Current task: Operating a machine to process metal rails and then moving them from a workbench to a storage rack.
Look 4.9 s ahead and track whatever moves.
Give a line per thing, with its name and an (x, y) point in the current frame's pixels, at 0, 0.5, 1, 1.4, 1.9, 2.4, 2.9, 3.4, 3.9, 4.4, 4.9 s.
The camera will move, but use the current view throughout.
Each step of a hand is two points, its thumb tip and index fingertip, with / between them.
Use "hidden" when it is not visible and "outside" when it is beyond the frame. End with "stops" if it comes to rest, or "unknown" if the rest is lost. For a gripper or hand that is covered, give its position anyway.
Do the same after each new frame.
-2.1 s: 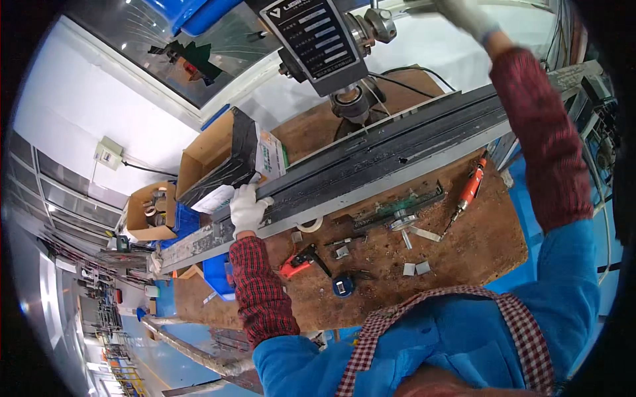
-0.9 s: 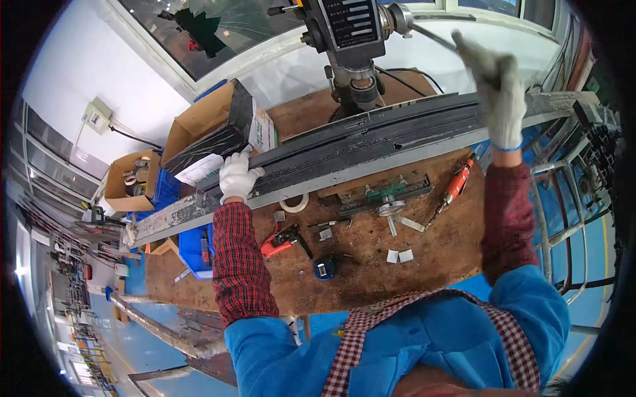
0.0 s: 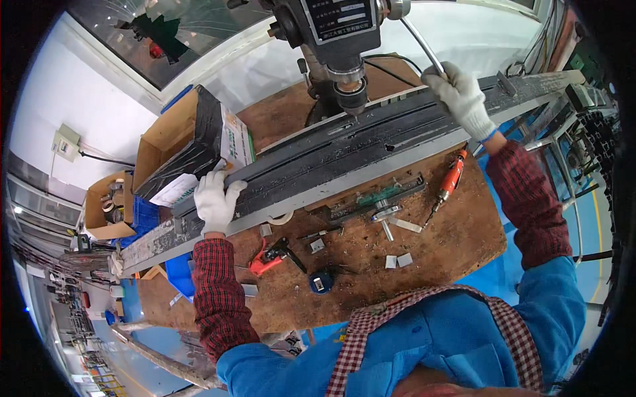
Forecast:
dark gray metal rail: (338, 142) (332, 138) (354, 133) (353, 133) (351, 134) (353, 131) (349, 132) (346, 132) (343, 130) (342, 136) (347, 133)
drill press feed lever: (422, 45) (423, 40) outside hidden hidden hidden hidden outside (447, 41) (424, 42) (412, 43)
left hand: (243, 186)/(228, 174) (272, 157)/(265, 150) (258, 174)/(246, 157) (233, 191)/(220, 183) (258, 179)/(241, 172) (269, 175)/(249, 168) (270, 173)/(251, 166) (266, 172)/(246, 156) (273, 166)/(251, 149) (271, 173)/(253, 168) (270, 172)/(252, 166)
right hand: (427, 80)/(426, 82) (437, 72)/(441, 73) outside outside outside unknown

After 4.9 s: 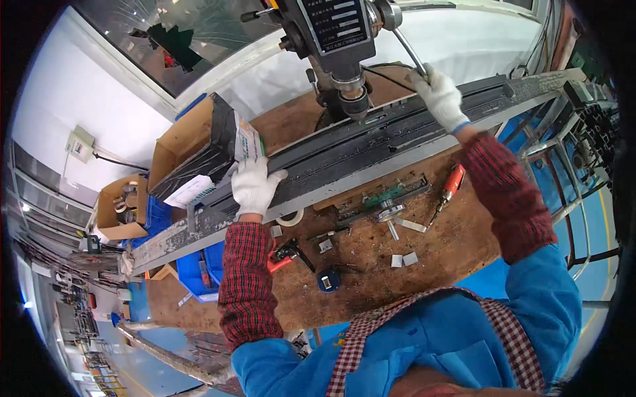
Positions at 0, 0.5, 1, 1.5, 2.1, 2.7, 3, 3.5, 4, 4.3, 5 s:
dark gray metal rail: (353, 137) (355, 132) (354, 141) (399, 195) (543, 194) hidden hidden hidden hidden hidden hidden
drill press feed lever: (409, 50) outside (425, 4) outside outside outside outside outside outside outside hidden
left hand: (281, 174)/(263, 168) (281, 172)/(264, 167) (250, 194)/(232, 181) (301, 321)/(283, 308) (376, 318)/(361, 285) unknown
right hand: (412, 78)/(416, 76) outside outside (376, 260)/(365, 261) (479, 280)/(473, 284) unknown

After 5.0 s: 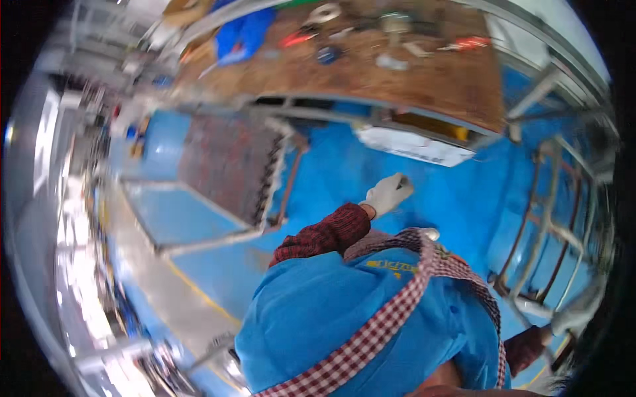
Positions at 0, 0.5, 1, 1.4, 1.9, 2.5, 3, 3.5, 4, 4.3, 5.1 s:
dark gray metal rail with red-printed film: hidden hidden (247, 136) (247, 138) (257, 146) (261, 150) (301, 167) (302, 183) (262, 111) (318, 53) (345, 15)
left hand: (412, 189)/(405, 186) (276, 233)/(281, 235) (302, 279)/(308, 279) (309, 283)/(318, 287) (295, 266)/(302, 270) (287, 259)/(294, 264) (293, 204)/(298, 209) (299, 183)/(311, 184) (254, 112)/(257, 119) (299, 27)/(302, 35) (314, 12)/outside
right hand: (593, 293)/(601, 275) (353, 222)/(360, 221) (290, 159)/(295, 164) (278, 157)/(280, 162) (315, 168)/(321, 176) (323, 171)/(309, 154) (422, 215)/(404, 191) (434, 243)/(424, 221) (421, 223)/(426, 190) (444, 175)/(451, 138) (508, 162)/(505, 163)

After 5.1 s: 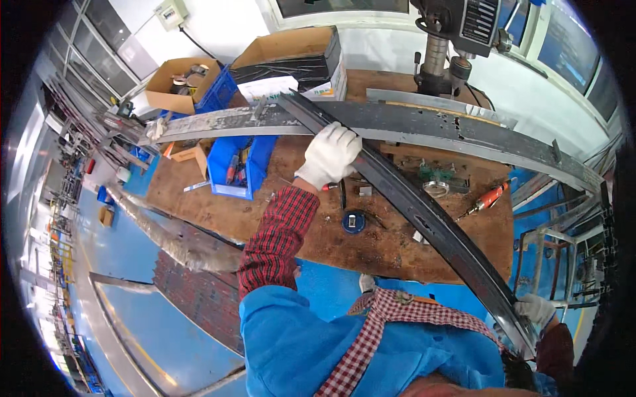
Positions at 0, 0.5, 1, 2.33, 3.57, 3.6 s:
dark gray metal rail with red-printed film: (409, 200) (413, 195) (449, 139) (417, 117) (443, 119) (414, 120)
drill press feed lever: (513, 14) (513, 14) (513, 14) hidden (551, 59) (516, 45)
left hand: (353, 160)/(361, 140) (350, 153)/(355, 138) (355, 129)/(345, 116) (307, 112)/(297, 100) (329, 111)/(324, 94) (321, 115)/(316, 98)
right hand: (516, 315)/(513, 312) (528, 293)/(521, 284) (530, 148)/(533, 153) (509, 135)/(514, 119) unknown

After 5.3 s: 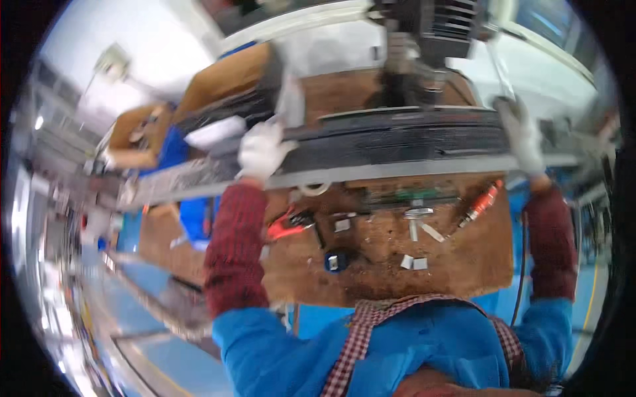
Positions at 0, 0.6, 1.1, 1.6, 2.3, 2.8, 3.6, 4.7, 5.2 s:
dark gray metal rail with red-printed film: (373, 134) (375, 129) (397, 124) (410, 124) (396, 126) (396, 127) (404, 125) (403, 124) (409, 124)
drill press feed lever: (499, 69) (512, 30) outside (504, 20) (504, 68) (482, 68) hidden hidden hidden
left hand: (291, 144)/(280, 129) (292, 141)/(275, 129) (292, 137)/(277, 128) (287, 140)/(278, 123) (347, 111)/(338, 117) (351, 114)/(345, 117) (357, 115)/(349, 116) (315, 142)/(297, 131) (323, 137)/(306, 128)

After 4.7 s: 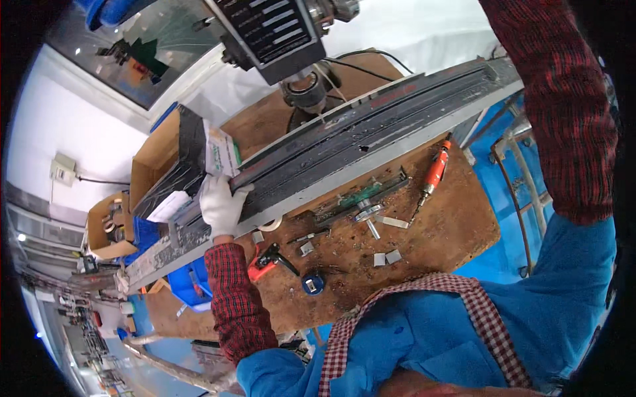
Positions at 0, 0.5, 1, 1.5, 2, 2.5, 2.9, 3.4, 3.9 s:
dark gray metal rail with red-printed film: (323, 134) (328, 132) (319, 137) (321, 136) (314, 141) (318, 143) (314, 142) (318, 141) (378, 188)
drill press feed lever: hidden hidden outside outside (395, 36) (384, 37) (383, 1) outside outside
left hand: (248, 187)/(230, 184) (254, 180)/(236, 178) (255, 179)/(236, 179) (253, 173)/(236, 175) (256, 182)/(238, 178) (255, 182)/(238, 179) (252, 185)/(235, 183) (243, 191)/(226, 186) (291, 317)/(270, 302)
right hand: outside outside (372, 19)/(411, 15) (418, 14)/(444, 13) (404, 78)/(410, 85) (386, 67)/(387, 69) (423, 10)/outside outside (358, 261)/(346, 261)

